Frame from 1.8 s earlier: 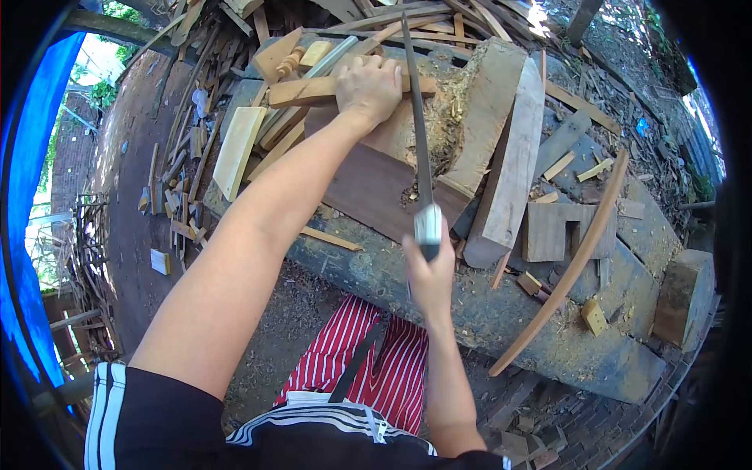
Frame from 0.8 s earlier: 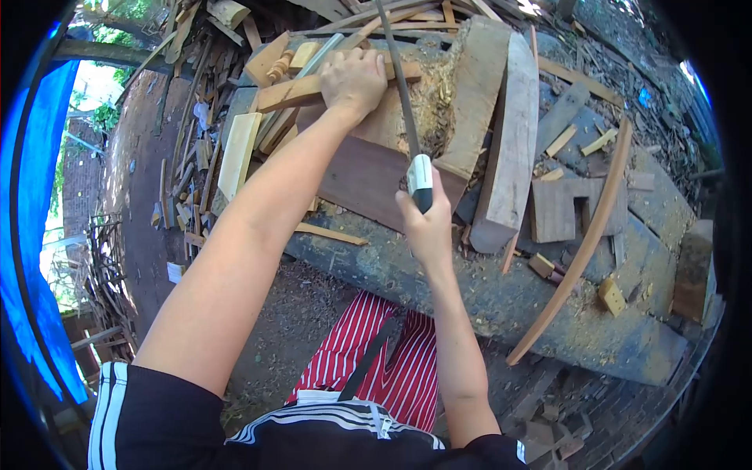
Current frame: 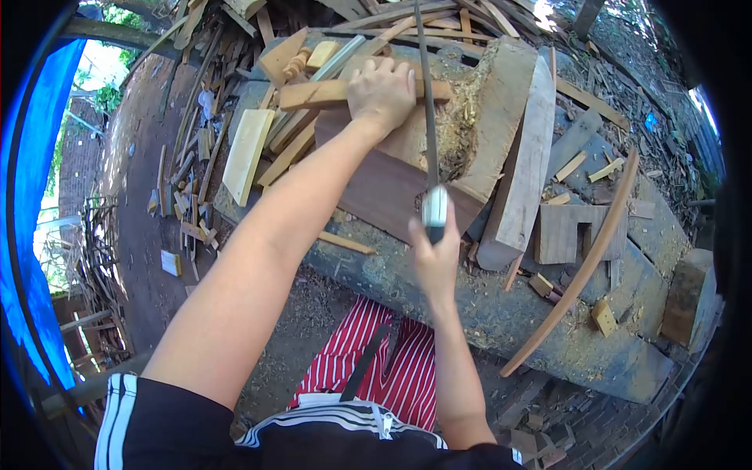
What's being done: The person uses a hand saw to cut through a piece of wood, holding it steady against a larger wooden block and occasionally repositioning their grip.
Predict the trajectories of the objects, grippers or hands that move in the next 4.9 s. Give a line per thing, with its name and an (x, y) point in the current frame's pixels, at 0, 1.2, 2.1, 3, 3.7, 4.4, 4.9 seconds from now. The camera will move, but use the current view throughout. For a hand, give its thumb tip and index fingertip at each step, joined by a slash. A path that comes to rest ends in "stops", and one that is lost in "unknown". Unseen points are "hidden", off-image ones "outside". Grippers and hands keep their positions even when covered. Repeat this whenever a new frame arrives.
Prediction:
hand saw with black and white handle: (431, 139) (434, 202) (435, 222) (432, 210) (441, 196) (437, 197) (432, 146)
right hand: (415, 222)/(435, 187) (418, 289)/(442, 254) (418, 320)/(438, 286) (416, 302)/(439, 268) (422, 295)/(443, 258) (420, 303)/(443, 267) (415, 238)/(437, 199)

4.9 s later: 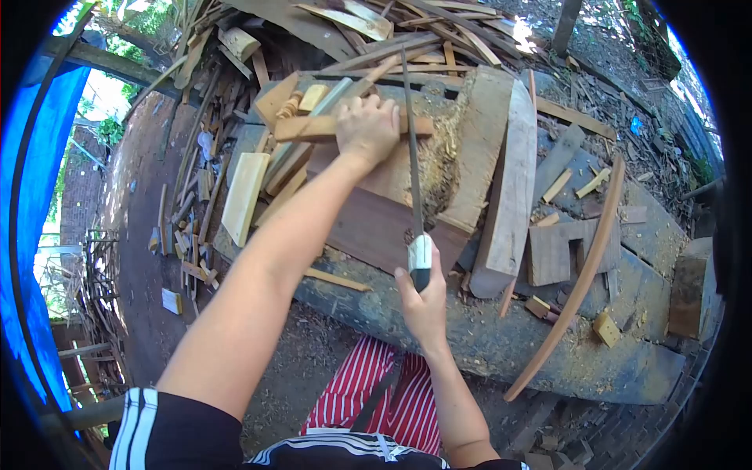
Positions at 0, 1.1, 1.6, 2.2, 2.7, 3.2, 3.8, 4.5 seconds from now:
hand saw with black and white handle: (415, 182) (420, 157) (439, 199) (422, 221) (427, 254) (428, 232) (426, 246) (428, 227)
right hand: (403, 271)/(422, 233) (410, 246)/(439, 208) (417, 305)/(442, 271) (407, 324)/(432, 289) (416, 352)/(435, 322) (420, 333)/(441, 296) (415, 351)/(434, 318) (416, 329)/(434, 292)

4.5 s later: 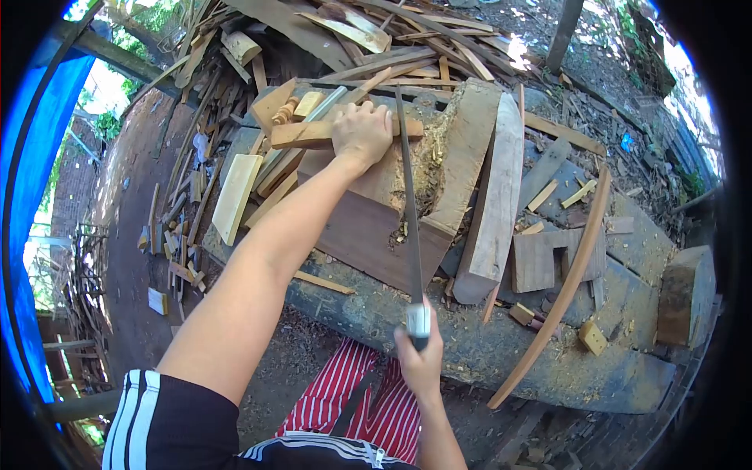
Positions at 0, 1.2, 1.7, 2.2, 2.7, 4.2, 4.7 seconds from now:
hand saw with black and white handle: (412, 229) (409, 255) (409, 235) (411, 232) (411, 213) (404, 181) (408, 231)
right hand: (398, 328)/(416, 292) (397, 350)/(419, 314) (397, 338)/(416, 301) (398, 324)/(418, 284) (398, 309)/(416, 273) (383, 268)/(405, 238) (388, 335)/(411, 297)

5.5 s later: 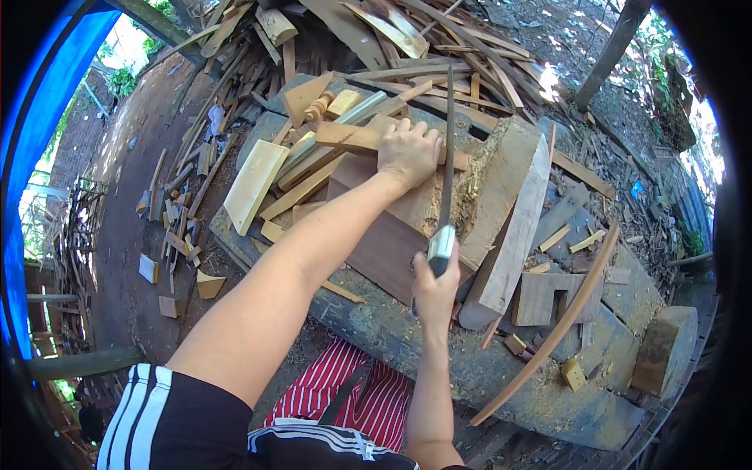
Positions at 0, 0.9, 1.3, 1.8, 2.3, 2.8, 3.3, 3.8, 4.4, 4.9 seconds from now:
hand saw with black and white handle: (448, 188) (498, 178) (503, 221) (472, 224) (445, 217) (441, 214) (439, 214) (438, 219) (434, 227) (432, 220)
short light-brown wooden bar: (391, 145) (391, 149) (379, 174) (375, 152) stops
left hand: (439, 140)/(430, 140) (436, 161)/(430, 135) (413, 191)/(430, 163) (419, 165)/(418, 142) (422, 125)/(411, 134) stops
right hand: (421, 253)/(444, 229) (474, 273)/(506, 240) (476, 302)/(503, 275) (450, 301)/(480, 270) (425, 299)/(454, 265) (418, 310)/(448, 278) (418, 319)/(451, 284) (417, 328)/(448, 293) (413, 337)/(445, 303) (414, 317)/(441, 283)

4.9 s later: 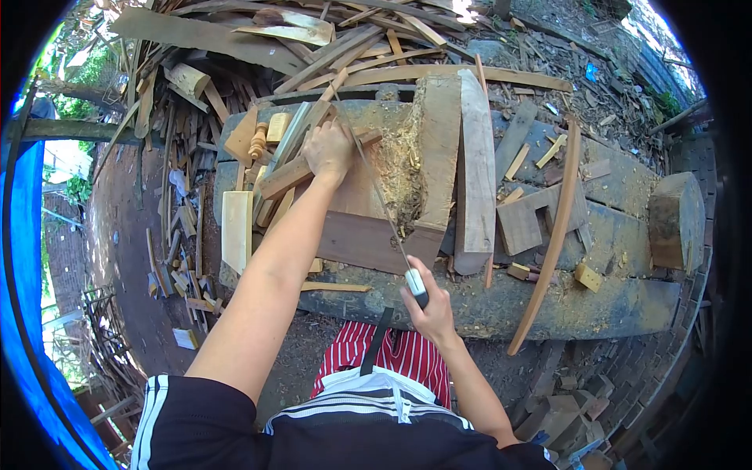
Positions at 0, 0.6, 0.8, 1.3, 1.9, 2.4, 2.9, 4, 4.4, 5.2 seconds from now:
hand saw with black and white handle: (384, 209) (384, 188) (387, 181) (430, 170) (407, 198) (362, 208) (369, 194) (370, 205) (366, 185) (351, 168)
short light-brown wooden bar: (317, 162) (319, 158) (322, 156) (317, 159) (298, 192) (293, 171) (284, 171) (292, 160) stops
left hand: (344, 127)/(338, 134) (343, 126)/(339, 133) (348, 126)/(344, 133) (352, 124)/(346, 115) (320, 189)/(305, 165) (308, 177)/(297, 146) (304, 176)/(297, 145) (316, 134)/(311, 136) stops
right hand: (403, 294)/(413, 257) (400, 259)/(408, 228) (405, 255)/(413, 222) (438, 250)/(445, 236) (428, 280)/(434, 269) (390, 281)/(399, 249) (398, 271)/(406, 247) (392, 279)/(401, 253) (394, 262)/(400, 240) (366, 224)/(373, 207)

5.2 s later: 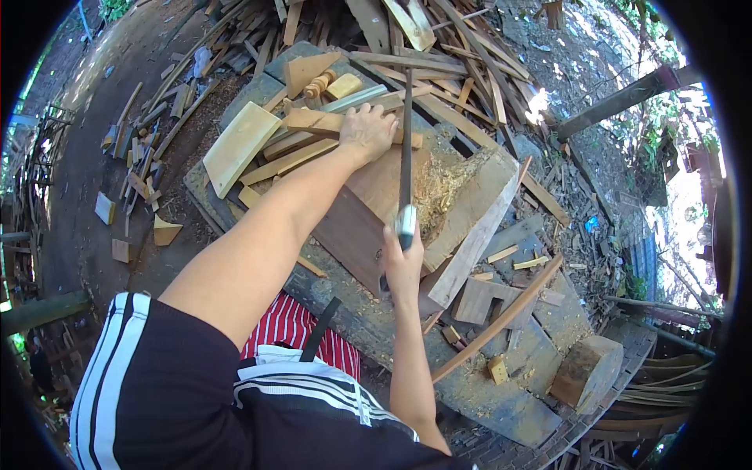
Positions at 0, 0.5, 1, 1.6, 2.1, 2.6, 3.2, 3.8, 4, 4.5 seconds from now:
hand saw with black and white handle: (405, 176) (410, 175) (413, 163) (405, 209) (409, 224) (412, 232) (411, 230) (416, 182) (416, 181) (432, 171)
short light-brown wooden bar: (353, 128) (359, 121) (362, 124) stops
left hand: (395, 124)/(386, 125) (399, 116)/(390, 116) (397, 116)/(391, 113) (400, 112)/(391, 117) (407, 116)/(397, 118) stops
right hand: (387, 229)/(396, 218) (390, 226)/(400, 216) (390, 224)/(403, 215) (382, 281)/(396, 263) (387, 304)/(404, 281) (391, 310)/(406, 287) (387, 299)/(401, 281) (392, 243)/(404, 230) (388, 239)/(402, 227) (412, 223)/(429, 207)

